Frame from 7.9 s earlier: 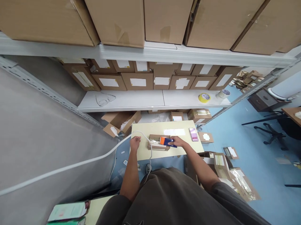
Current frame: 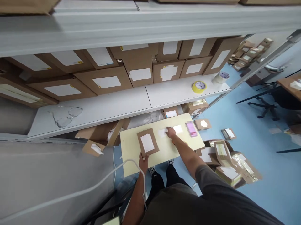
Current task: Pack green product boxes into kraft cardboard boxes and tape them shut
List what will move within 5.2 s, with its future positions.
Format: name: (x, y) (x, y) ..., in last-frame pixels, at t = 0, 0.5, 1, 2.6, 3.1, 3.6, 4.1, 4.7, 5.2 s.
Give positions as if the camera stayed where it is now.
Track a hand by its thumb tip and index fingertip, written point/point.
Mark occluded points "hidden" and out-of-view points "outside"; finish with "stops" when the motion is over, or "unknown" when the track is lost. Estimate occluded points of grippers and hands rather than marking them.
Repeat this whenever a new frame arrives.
white adhesive label: (163, 133) (163, 130) (168, 130) (158, 132) (164, 128) (178, 138) (180, 135) (167, 139) (110, 153)
white label backing paper: hidden hidden hidden hidden hidden hidden hidden (174, 137) (136, 147)
left hand: (147, 154)/(143, 151) (148, 149)/(142, 146) (167, 128)/(164, 132) (156, 133)/(153, 135) (166, 134)/(159, 130) (172, 134)/(162, 127) (174, 138)/(173, 138) (162, 139)/(161, 139) (109, 152)/(113, 151)
right hand: (166, 134)/(165, 129) (165, 131)/(164, 130) (173, 130)/(173, 130) (175, 128)/(171, 125) (174, 135)/(172, 137) (182, 138)/(179, 139) (182, 139)/(179, 141) (177, 139)/(179, 141) (136, 145)/(139, 142)

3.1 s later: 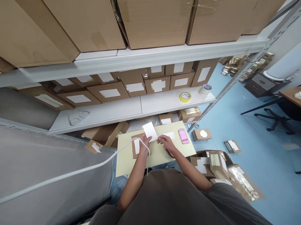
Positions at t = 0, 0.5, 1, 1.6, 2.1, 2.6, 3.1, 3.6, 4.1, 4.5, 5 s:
white adhesive label: (150, 131) (156, 139) (158, 136) (147, 139) (102, 148) (107, 149) (112, 149) (135, 147) (142, 147) stops
white label backing paper: hidden hidden hidden (153, 137) (125, 146) hidden hidden hidden hidden hidden hidden
left hand: (151, 136)/(147, 133) (155, 136)/(148, 130) (152, 138)/(156, 139) (143, 139)/(145, 140) (101, 147)/(106, 148) unknown
right hand: (158, 138)/(157, 140) (160, 139)/(159, 141) (160, 140)/(159, 142) (155, 140)/(159, 142) (125, 144)/(129, 142) unknown

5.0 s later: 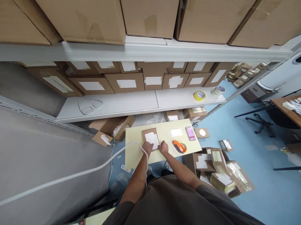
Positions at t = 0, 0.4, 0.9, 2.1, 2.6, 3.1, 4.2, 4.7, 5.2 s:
small kraft cardboard box: (150, 139) (150, 139) (150, 139) (169, 132) (219, 159) (235, 176) stops
left hand: (153, 144)/(150, 145) (155, 146)/(153, 139) (155, 147)/(152, 139) (165, 143)/(163, 133) (222, 164)/(221, 156) unknown
right hand: (160, 146)/(160, 145) (157, 142)/(155, 137) (159, 151)/(157, 147) (171, 145)/(173, 141) (228, 174)/(230, 173) unknown

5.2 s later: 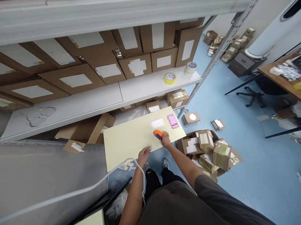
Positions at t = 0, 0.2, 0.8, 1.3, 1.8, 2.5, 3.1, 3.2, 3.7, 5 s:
orange and blue tape dispenser: (159, 135) (157, 131) (137, 124) (135, 119) (143, 100) (142, 89) (146, 87) stops
left hand: (150, 147)/(150, 148) (146, 140)/(146, 139) (116, 125)/(121, 125) (108, 117)/(113, 119) (118, 106)/(113, 99) (117, 123)/(108, 116) (104, 162)/(98, 156) (99, 172)/(92, 167) outside outside
right hand: (159, 138)/(160, 135) (157, 135)/(159, 132) (134, 135)/(140, 128) (130, 128)/(137, 123) (140, 106)/(144, 104) (143, 93)/(143, 87) (112, 121)/(108, 118) (106, 132)/(101, 129) outside outside

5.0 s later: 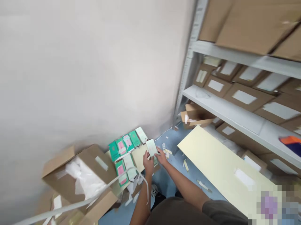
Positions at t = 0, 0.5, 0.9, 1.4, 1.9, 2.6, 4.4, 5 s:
pale green product box: (152, 149) (203, 141) (219, 146) (215, 147) (216, 146) (217, 146) hidden (238, 154)
left hand: (152, 156)/(147, 149) (199, 145)/(198, 139) (216, 151)/(214, 140) (212, 149)/(211, 144) unknown
right hand: (154, 154)/(153, 148) (202, 147)/(204, 139) (214, 153)/(218, 147) (210, 153)/(219, 147) (213, 151)/(216, 145) (216, 148)/(221, 144) (245, 138)/(251, 140) (250, 144)/(255, 135)

